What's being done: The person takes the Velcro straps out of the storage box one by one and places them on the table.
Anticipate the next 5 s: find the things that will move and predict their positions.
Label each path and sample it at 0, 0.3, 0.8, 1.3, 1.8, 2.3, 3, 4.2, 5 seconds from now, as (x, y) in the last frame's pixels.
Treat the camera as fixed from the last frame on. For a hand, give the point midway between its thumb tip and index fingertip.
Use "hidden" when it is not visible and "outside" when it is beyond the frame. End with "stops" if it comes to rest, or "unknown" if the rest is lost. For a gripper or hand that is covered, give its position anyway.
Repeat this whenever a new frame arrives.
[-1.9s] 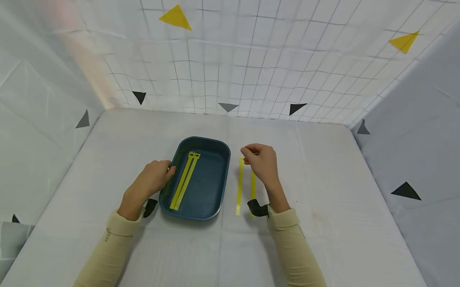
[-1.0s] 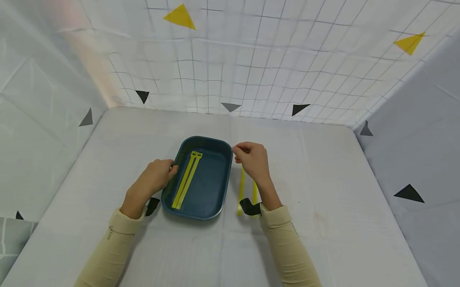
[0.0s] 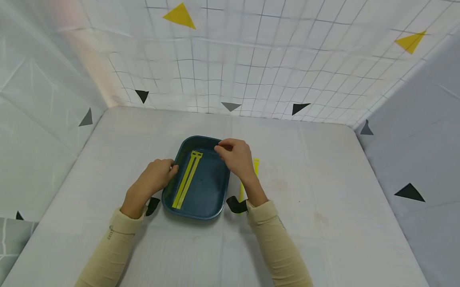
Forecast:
right hand: (221, 146) (212, 147) (207, 148) (204, 149) (200, 150) (201, 151) (203, 154) (203, 163) (204, 163)

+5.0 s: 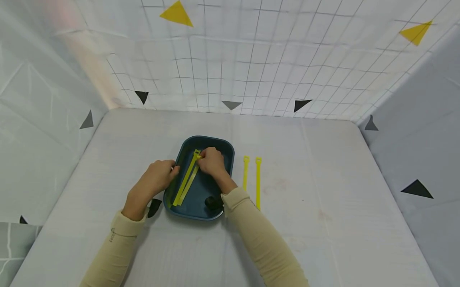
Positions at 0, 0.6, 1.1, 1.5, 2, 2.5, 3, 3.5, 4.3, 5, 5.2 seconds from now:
yellow Velcro strap: (191, 179) (190, 176) (192, 174) (192, 174) (192, 171) (193, 168) (195, 165) (199, 165) (206, 163) (220, 159) (226, 158)
right hand: (204, 163) (202, 157) (199, 158) (198, 158) (200, 154) (201, 151) (201, 149) (206, 148) (213, 146) (228, 142) (234, 141)

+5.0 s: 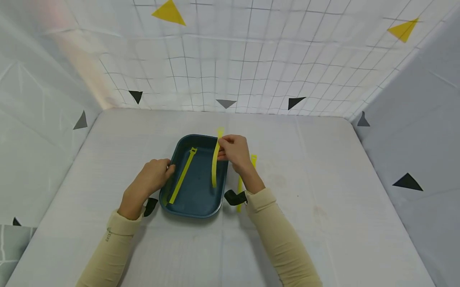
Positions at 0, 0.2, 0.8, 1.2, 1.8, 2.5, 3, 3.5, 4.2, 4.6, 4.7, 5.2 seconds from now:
yellow Velcro strap: (215, 157) (221, 156) (225, 154) (227, 155) (235, 155) (243, 159) (246, 161) (252, 166) (259, 171) (263, 174) (263, 175) (264, 179)
right hand: (223, 140) (229, 139) (234, 138) (236, 139) (243, 138) (250, 143) (253, 146) (258, 151) (265, 155) (269, 158) (269, 158) (270, 164)

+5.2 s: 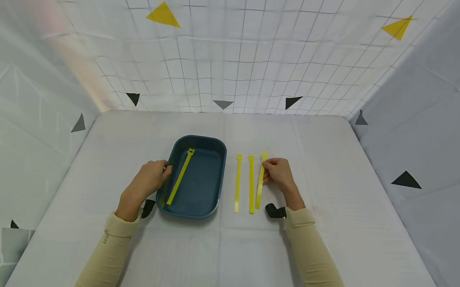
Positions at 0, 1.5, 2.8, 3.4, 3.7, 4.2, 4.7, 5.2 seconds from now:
right hand: (267, 164) (268, 159) (243, 140) (229, 139) (224, 140) (215, 139) (206, 140) (202, 144)

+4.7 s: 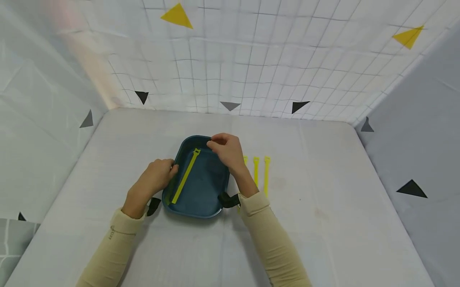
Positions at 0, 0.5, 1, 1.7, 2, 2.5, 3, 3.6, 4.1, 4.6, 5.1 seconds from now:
yellow Velcro strap: (185, 175) (185, 175) (185, 175) (185, 175) (185, 175) (185, 176) (185, 176) (185, 177) (188, 171) (186, 166) (187, 166)
right hand: (214, 141) (210, 144) (205, 145) (202, 151) (199, 152) (197, 154) (196, 161) (196, 159) (197, 159) (195, 157) (201, 152)

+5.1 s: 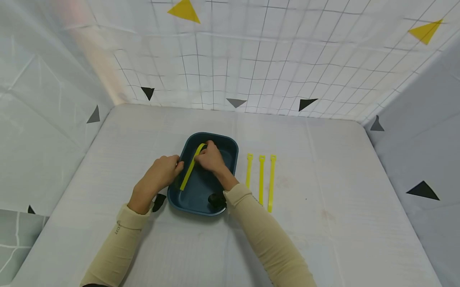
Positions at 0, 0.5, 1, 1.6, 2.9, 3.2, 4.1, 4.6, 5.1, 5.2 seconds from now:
yellow Velcro strap: (193, 163) (193, 163) (192, 163) (190, 163) (191, 159) (194, 157) (199, 154) (204, 153) (211, 152) (212, 152)
right hand: (206, 149) (200, 158) (199, 156) (197, 156) (198, 152) (200, 150) (206, 147) (211, 146) (217, 144) (218, 144)

